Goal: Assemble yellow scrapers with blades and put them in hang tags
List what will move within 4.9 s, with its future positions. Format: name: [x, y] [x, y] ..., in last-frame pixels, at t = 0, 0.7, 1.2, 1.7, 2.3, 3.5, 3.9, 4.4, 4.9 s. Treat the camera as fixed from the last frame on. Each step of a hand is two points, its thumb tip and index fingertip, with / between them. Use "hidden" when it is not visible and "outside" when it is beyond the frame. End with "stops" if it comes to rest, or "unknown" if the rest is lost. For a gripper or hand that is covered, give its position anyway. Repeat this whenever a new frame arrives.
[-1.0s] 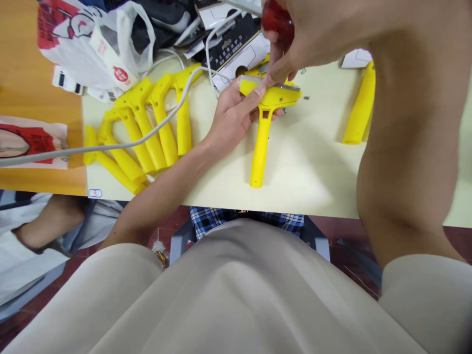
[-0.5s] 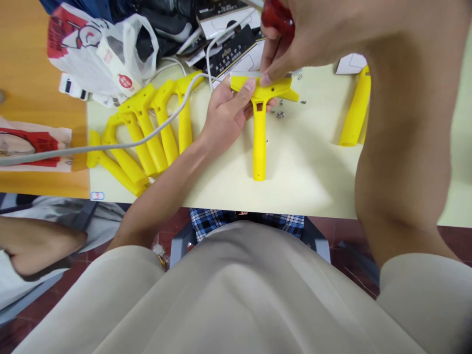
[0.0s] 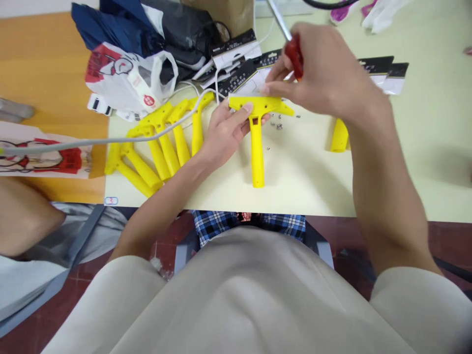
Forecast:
yellow scraper with blade: [256, 130] [245, 142] [255, 154] [256, 156] [258, 155] [261, 153] [283, 130] [275, 143] [272, 145]
red-handled screwdriver: [289, 41] [276, 117] [311, 107] [299, 108] [300, 108] [307, 104] [350, 86] [327, 97] [321, 101]
left hand: [257, 103]/[257, 101] [246, 114]/[244, 112] [260, 130]/[259, 126] [260, 131]/[258, 126] [259, 132]/[257, 127] [265, 130]/[261, 127] [251, 123]/[244, 118] [260, 127]/[259, 127] [255, 126]/[257, 129]
right hand: [274, 93]/[298, 73] [269, 146]/[286, 137] [270, 130]/[293, 129] [266, 133]/[291, 130] [263, 139]/[291, 126] [271, 139]/[296, 125] [299, 115]/[328, 106] [284, 124]/[309, 114] [280, 128]/[306, 115]

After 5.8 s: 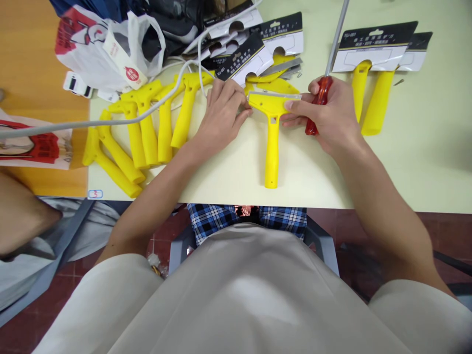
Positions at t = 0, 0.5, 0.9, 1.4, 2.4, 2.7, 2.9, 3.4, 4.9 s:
yellow scraper with blade: [273, 132] [273, 133] [271, 136] [269, 138] stops
red-handled screwdriver: [328, 73] [326, 73] [321, 76] [317, 78] [313, 82] stops
left hand: [250, 110]/[249, 112] [228, 82]/[229, 85] [231, 84]/[233, 81] [251, 102]/[251, 101] [254, 119]/[251, 94] [255, 118]/[253, 98] [255, 118]/[253, 99] [255, 116]/[251, 102] [250, 106]/[255, 93]
right hand: [282, 106]/[311, 96] [281, 107]/[310, 99] [277, 110]/[308, 100] [275, 112]/[305, 102] [273, 114]/[303, 105] [275, 113]/[303, 105] [274, 115]/[302, 105] [275, 119]/[300, 106] [275, 109]/[300, 106]

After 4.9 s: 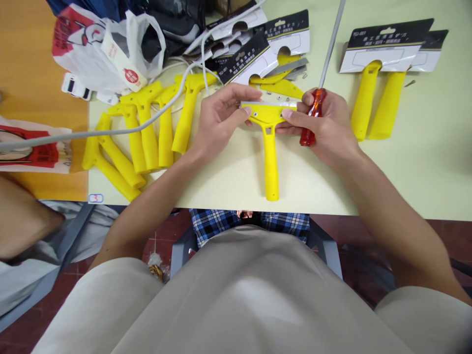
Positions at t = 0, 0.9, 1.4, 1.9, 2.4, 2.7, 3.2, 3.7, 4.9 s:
yellow scraper with blade: [270, 144] [270, 146] [269, 140] [281, 107] [291, 96] [303, 70] [258, 91] [238, 76] [263, 122]
red-handled screwdriver: [322, 85] [322, 84] [332, 80] [363, 70] [381, 66] [420, 46] [407, 43] [347, 54] [344, 20]
small metal nut: [281, 115] [279, 119] [284, 113] [304, 90] hidden hidden hidden hidden hidden
left hand: [254, 110]/[259, 97] [255, 113]/[261, 99] [268, 124]/[272, 113] [304, 130]/[317, 100] [273, 121]/[316, 76] [275, 103]/[328, 40] [269, 84]/[267, 51] [243, 84]/[234, 32] [274, 121]/[273, 98]
right hand: [280, 115]/[306, 110] [280, 115]/[304, 110] [288, 107]/[307, 106] [317, 79]/[328, 95] [334, 69]/[338, 88] [373, 50]/[361, 76] [363, 40]/[345, 84] [301, 95]/[325, 101] [273, 69]/[318, 74]

